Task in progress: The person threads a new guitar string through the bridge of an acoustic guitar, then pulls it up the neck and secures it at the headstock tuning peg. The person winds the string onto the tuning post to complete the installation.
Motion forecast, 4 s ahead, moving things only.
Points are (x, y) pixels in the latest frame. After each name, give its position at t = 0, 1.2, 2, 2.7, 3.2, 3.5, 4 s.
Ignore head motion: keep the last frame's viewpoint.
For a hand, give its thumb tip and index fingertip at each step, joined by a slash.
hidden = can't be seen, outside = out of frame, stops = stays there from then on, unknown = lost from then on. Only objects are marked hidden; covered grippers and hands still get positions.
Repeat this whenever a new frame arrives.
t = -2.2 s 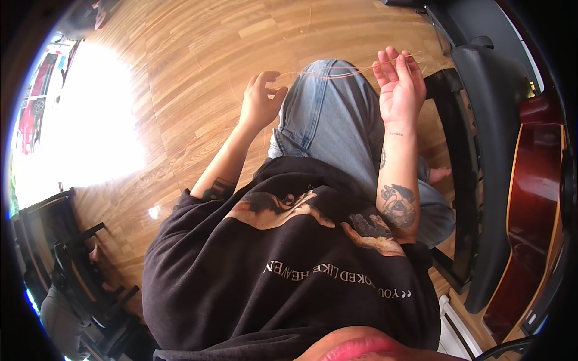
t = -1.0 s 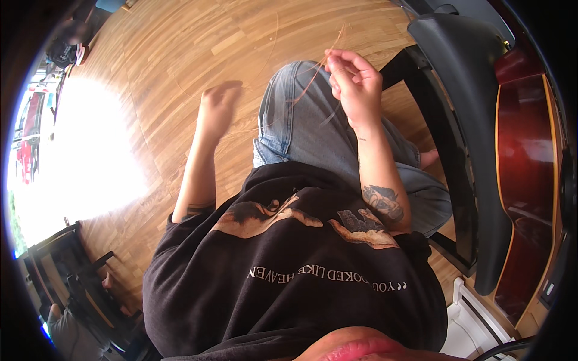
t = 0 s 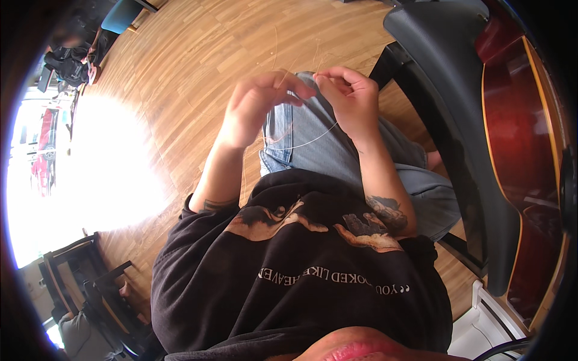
thin metal guitar strings: (312, 78) (326, 128) (267, 89) (284, 98) (245, 90) (255, 93) (274, 100)
left hand: (261, 82)/(279, 98) (266, 81)/(268, 62) (235, 84)/(258, 79) (264, 136)/(270, 124) (257, 120)/(247, 102) (257, 119)/(252, 106) (265, 125)/(268, 111)
right hand: (318, 80)/(317, 78) (352, 66)/(344, 66) (279, 115)/(270, 100) (353, 13)/(285, 29) (320, 24)/(278, 37) (309, 26)/(274, 42) (423, 46)/(312, 12)

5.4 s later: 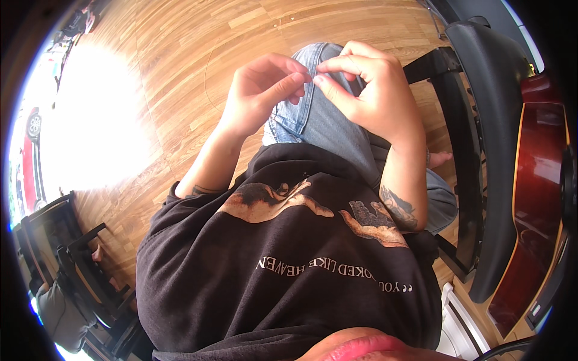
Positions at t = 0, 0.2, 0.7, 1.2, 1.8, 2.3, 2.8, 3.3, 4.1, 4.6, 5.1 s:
thin metal guitar strings: (312, 78) (309, 77) (313, 74) (312, 73) (311, 75) (302, 77) (299, 82) (307, 75) (316, 74) (322, 76) (326, 69)
left hand: (297, 78)/(303, 71) (298, 81)/(303, 74) (274, 73)/(280, 71) (292, 79)/(289, 62) (302, 79)/(296, 68) (288, 70)/(282, 62) (284, 66)/(283, 63) (287, 78)/(292, 73) (271, 61)/(278, 59) (313, 85)/(313, 76) (319, 76)/(317, 62)
right hand: (325, 79)/(326, 68) (321, 79)/(324, 72) (322, 74)/(328, 73) (318, 75)/(322, 72) (315, 79)/(313, 67) (306, 91)/(326, 93) (311, 89)/(330, 98) (325, 60)/(352, 78) (332, 73)/(366, 79) (329, 66)/(357, 73) (331, 64)/(362, 75)

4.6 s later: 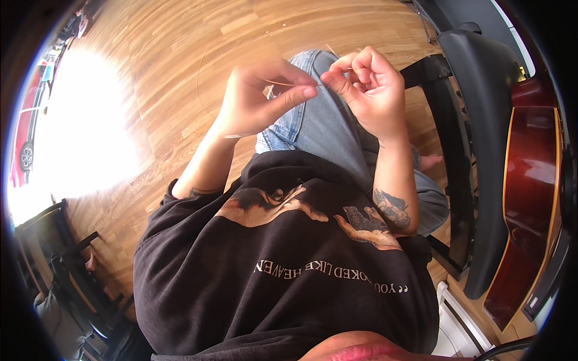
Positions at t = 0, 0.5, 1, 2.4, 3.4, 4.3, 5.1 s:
thin metal guitar strings: (318, 85) (322, 78) (326, 75) (335, 60) (345, 52) (327, 49) (338, 53)
left hand: (309, 93)/(309, 85) (316, 85)/(313, 71) (307, 90)/(320, 71) (317, 66)/(320, 65) (336, 46)/(337, 35) (302, 32)/(312, 32) (321, 44)/(327, 52)
right hand: (325, 74)/(353, 82) (327, 73)/(358, 84) (338, 66)/(372, 83) (341, 63)/(346, 59) (349, 59)/(352, 53) (346, 73)/(355, 73) (345, 61)/(363, 88)

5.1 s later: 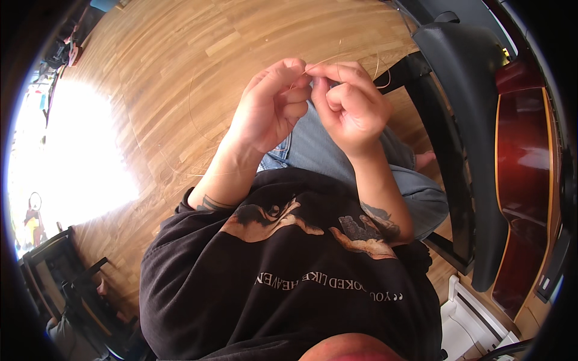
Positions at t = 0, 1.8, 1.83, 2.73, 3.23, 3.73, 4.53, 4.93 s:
thin metal guitar strings: (309, 70) (348, 141) (350, 145) (343, 115) (424, 133) (471, 190) (540, 236) hidden
left hand: (291, 64)/(298, 71) (101, 204)/(176, 244) (93, 177)/(161, 226) (287, 65)/(294, 120) (394, 128)/(395, 143) (453, 211)/(472, 199) unknown
right hand: (316, 76)/(337, 101) (407, 168)/(416, 163) (411, 185)/(416, 173) (389, 167)/(390, 128) (458, 219)/(486, 136) (510, 225)/(497, 205) (517, 268)/(493, 268) unknown

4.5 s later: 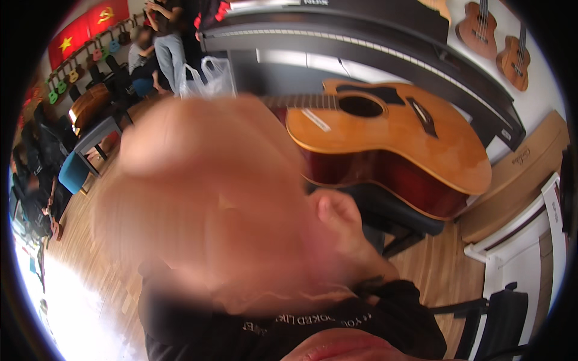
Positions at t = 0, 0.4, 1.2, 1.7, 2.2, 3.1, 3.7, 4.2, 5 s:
thin metal guitar strings: (293, 173) (306, 154) (284, 101) (287, 116) (289, 116) (286, 110) (355, 80) (389, 103) (365, 107)
black bridge pin: hidden hidden hidden hidden hidden hidden (394, 81) (445, 97) (440, 100)
left hand: (288, 224)/(326, 155) (311, 147)/(317, 125) (268, 114)/(267, 110) (270, 127)/(272, 117) (272, 127)/(275, 116) (268, 119)/(268, 111) (348, 77)/(355, 73) (439, 109)/(433, 97) (432, 109)/(432, 101)
right hand: (325, 192)/(300, 209) (284, 170)/(280, 197) (326, 94)/(324, 89) (321, 115)/(320, 111) (334, 111)/(332, 107) (326, 91)/(323, 88) (401, 89)/(390, 86) (447, 105)/(446, 106) (442, 106)/(440, 101)

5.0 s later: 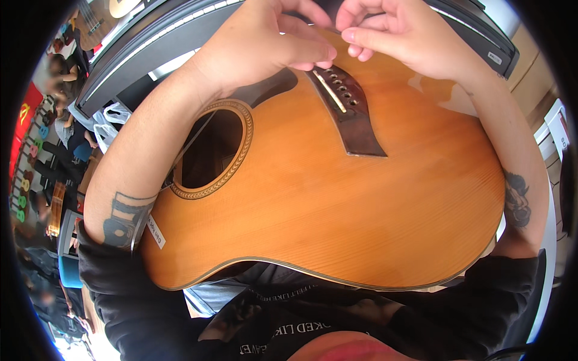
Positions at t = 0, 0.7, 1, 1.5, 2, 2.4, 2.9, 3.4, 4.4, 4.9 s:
thin metal guitar strings: (199, 131) (324, 59) (328, 63) (327, 63) (324, 69) (322, 71) (320, 63) (299, 51) stops
black bridge pin: (341, 32) (342, 42) (342, 47) (343, 55) (338, 58) (333, 62) (328, 66) stops
left hand: (331, 56)/(328, 40) (322, 58)/(325, 48) (326, 62)/(332, 52) (324, 58)/(327, 52) (324, 66)/(324, 64) (319, 67)/(322, 67) (314, 65)/(321, 57) (307, 65)/(326, 63) (304, 67)/(328, 59) (303, 66)/(330, 57)
right hand: (351, 41)/(344, 34) (350, 58)/(337, 53) (356, 65)/(351, 59) (346, 56)/(328, 52) (344, 55)/(343, 56) (341, 57)/(343, 61) (335, 60)/(337, 59) (339, 62)/(332, 55) (338, 68)/(326, 64) (335, 64)/(319, 62)

